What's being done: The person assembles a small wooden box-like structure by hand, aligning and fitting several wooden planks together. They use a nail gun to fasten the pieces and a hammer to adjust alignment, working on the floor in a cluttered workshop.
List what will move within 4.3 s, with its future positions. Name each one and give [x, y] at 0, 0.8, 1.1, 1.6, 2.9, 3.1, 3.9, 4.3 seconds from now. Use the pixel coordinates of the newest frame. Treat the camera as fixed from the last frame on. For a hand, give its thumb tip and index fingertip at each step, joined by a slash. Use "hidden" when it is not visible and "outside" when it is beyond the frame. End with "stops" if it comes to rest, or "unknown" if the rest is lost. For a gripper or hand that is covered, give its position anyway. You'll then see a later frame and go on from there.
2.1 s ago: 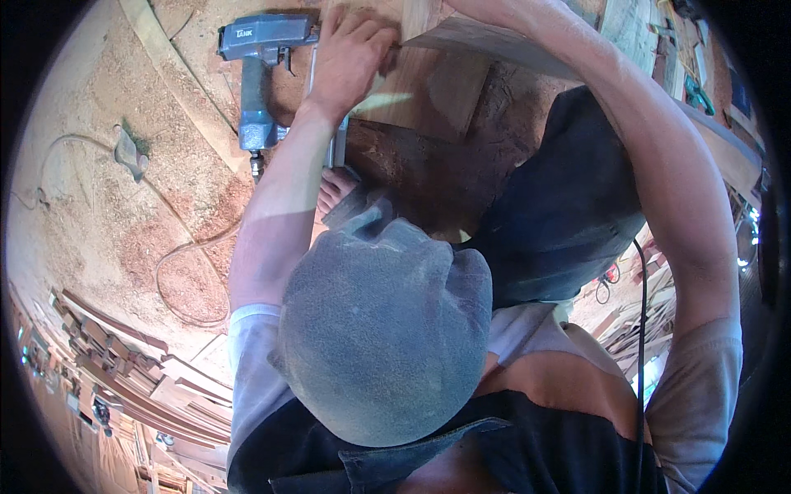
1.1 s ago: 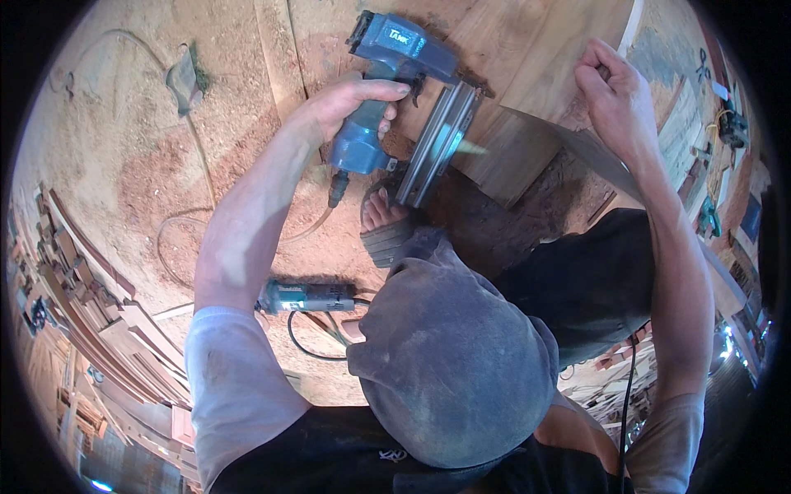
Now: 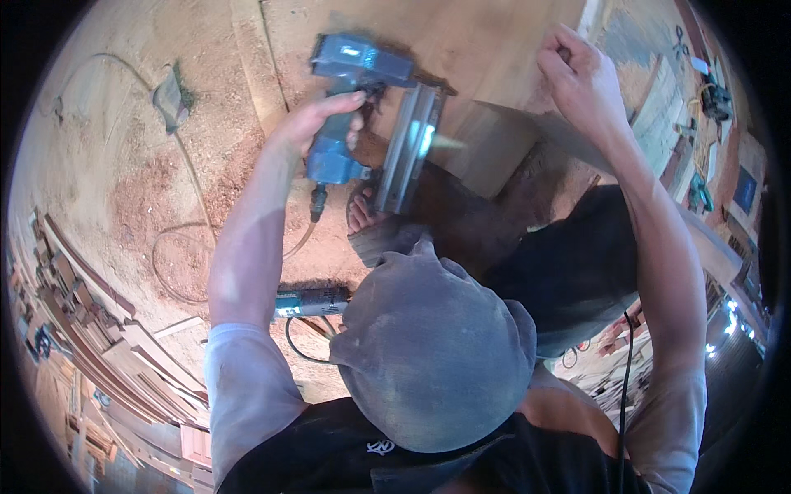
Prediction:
small rectangular wooden panel: [525, 59] [504, 75] [508, 69] [506, 73] [524, 60] [522, 60] stops
left hand: [363, 95]/[366, 102] [472, 100]/[469, 88] [460, 99]/[469, 92] [459, 102]/[462, 94] [388, 88]/[383, 97] [387, 87]/[382, 96] stops
right hand: [536, 49]/[546, 50] [526, 39]/[538, 44] [524, 42]/[532, 44] [504, 91]/[533, 67] [519, 101]/[541, 74] stops

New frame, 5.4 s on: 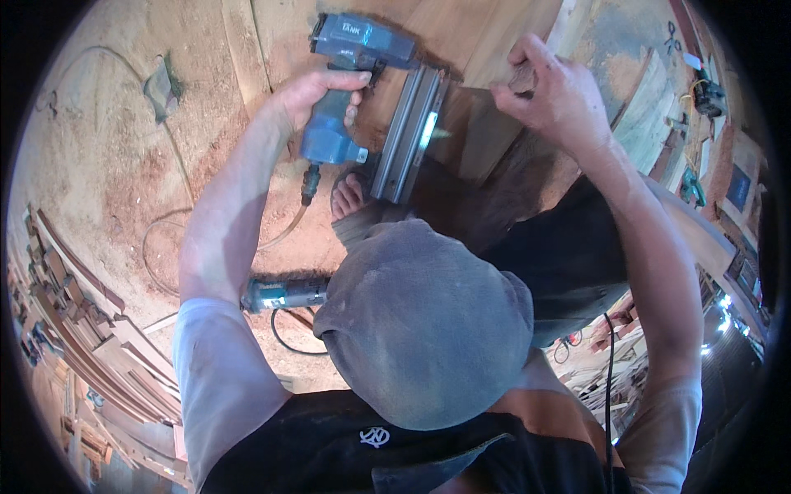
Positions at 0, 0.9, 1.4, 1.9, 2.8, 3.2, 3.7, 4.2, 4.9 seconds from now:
blue pneumatic nail gun: [353, 94] [314, 130] [314, 130] [314, 130] [321, 140] [325, 136] [347, 101] [355, 95] [326, 145]
small rectangular wooden panel: [507, 40] [525, 58] [527, 52] [514, 59] [504, 54] [510, 44] [517, 43] [520, 46] [511, 47]
left hand: [368, 74]/[368, 82] [497, 91]/[496, 76] [497, 94]/[498, 78] [480, 85]/[476, 75] [306, 110]/[283, 116] [331, 120]/[331, 115] [350, 85]/[359, 87] [362, 81]/[370, 85] [327, 134]/[331, 135]
right hand: [495, 86]/[513, 52] [501, 97]/[540, 85] [502, 92]/[541, 91] [523, 92]/[549, 68] [516, 90]/[526, 66] [515, 88]/[526, 67] [516, 94]/[524, 75] [516, 96]/[525, 77] [519, 104]/[527, 49]

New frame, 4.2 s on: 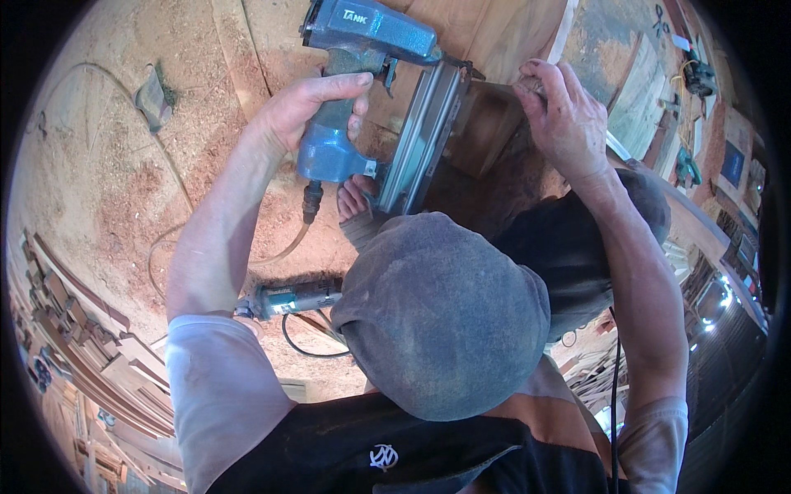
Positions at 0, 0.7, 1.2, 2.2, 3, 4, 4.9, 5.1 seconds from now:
blue pneumatic nail gun: [358, 94] [329, 146] [329, 146] [350, 144] [343, 95] [366, 79] [364, 86] [368, 77]
small rectangular wooden panel: [519, 40] [510, 40] [510, 40] [512, 55] [525, 37] [531, 32] [534, 16] [535, 20]
left hand: [363, 79]/[371, 83] [328, 135]/[331, 135] [324, 137]/[322, 134] [330, 107]/[297, 94] [333, 103]/[347, 90] [365, 76]/[365, 80] [371, 83]/[375, 72] [370, 77]/[375, 68]
right hand: [517, 88]/[526, 69] [521, 96]/[525, 42] [509, 73]/[497, 77] [501, 87]/[536, 76] [507, 94]/[541, 47] [562, 78]/[580, 29] [553, 35]/[580, 24] [552, 36]/[578, 23]

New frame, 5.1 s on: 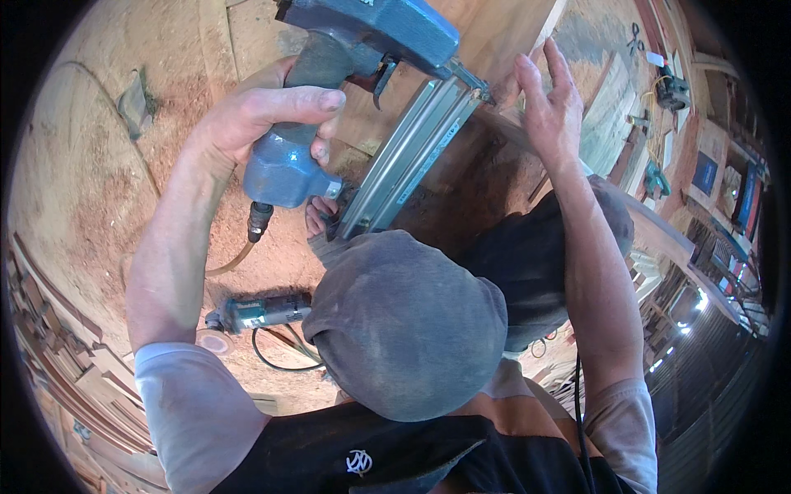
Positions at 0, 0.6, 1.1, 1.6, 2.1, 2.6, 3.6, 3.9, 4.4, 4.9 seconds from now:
blue pneumatic nail gun: [339, 101] [312, 117] [295, 160] [303, 134] [327, 114] [324, 105] [160, 139] stops
small rectangular wooden panel: [504, 43] [497, 49] [468, 94] [474, 83] [481, 72] [478, 72] [507, 42] stops
left hand: [341, 100]/[347, 90] [322, 133]/[317, 121] [290, 152]/[305, 148] [297, 126]/[304, 125] [329, 106]/[331, 109] [331, 92]/[333, 103] [243, 213]/[233, 199] [305, 80]/[305, 60] outside outside
right hand: [520, 59]/[548, 45] [484, 88]/[524, 45] [477, 102]/[503, 68] [481, 106]/[491, 64] [482, 107]/[495, 75] [483, 107]/[496, 76] [602, 218]/[638, 190] [666, 323]/[699, 325] [686, 370]/[703, 365] unknown

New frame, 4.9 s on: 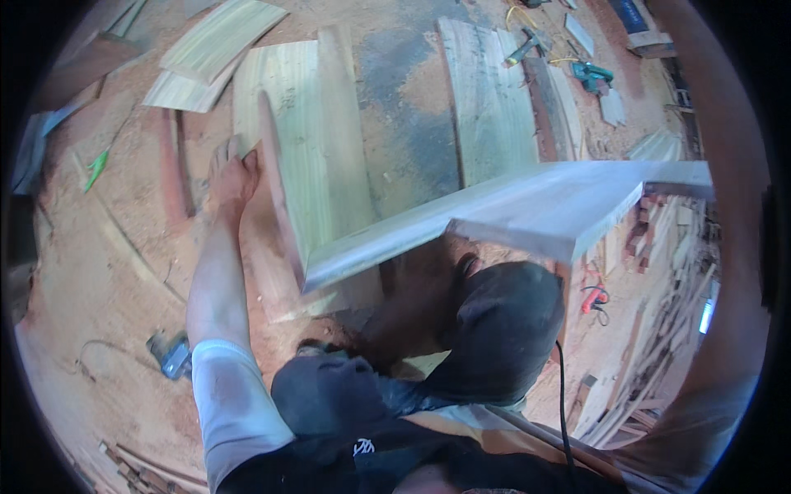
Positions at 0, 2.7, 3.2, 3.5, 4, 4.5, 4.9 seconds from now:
claw hammer with green and yellow handle: [524, 49] [230, 373] [302, 338] [298, 328] [303, 333] stops
left hand: [246, 156]/[233, 139] [225, 356]/[223, 348] [289, 326]/[306, 328] [294, 318]/[308, 327] [299, 321]/[310, 331] [296, 308]/[308, 321] [301, 316]/[311, 325]

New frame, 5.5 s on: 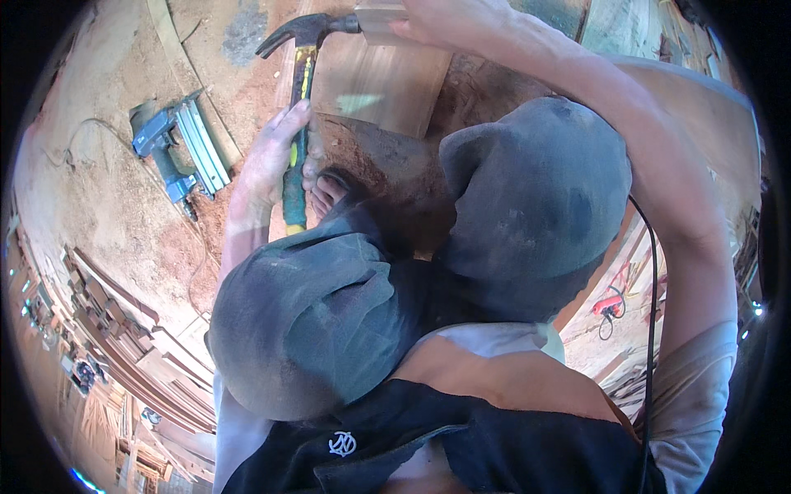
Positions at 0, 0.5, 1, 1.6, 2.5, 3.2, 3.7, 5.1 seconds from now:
claw hammer with green and yellow handle: [300, 114] [288, 114] [236, 113] stops
left hand: [299, 103]/[310, 123] [287, 110]/[296, 129] [232, 99]/[218, 106] outside [71, 270]/[79, 269] unknown

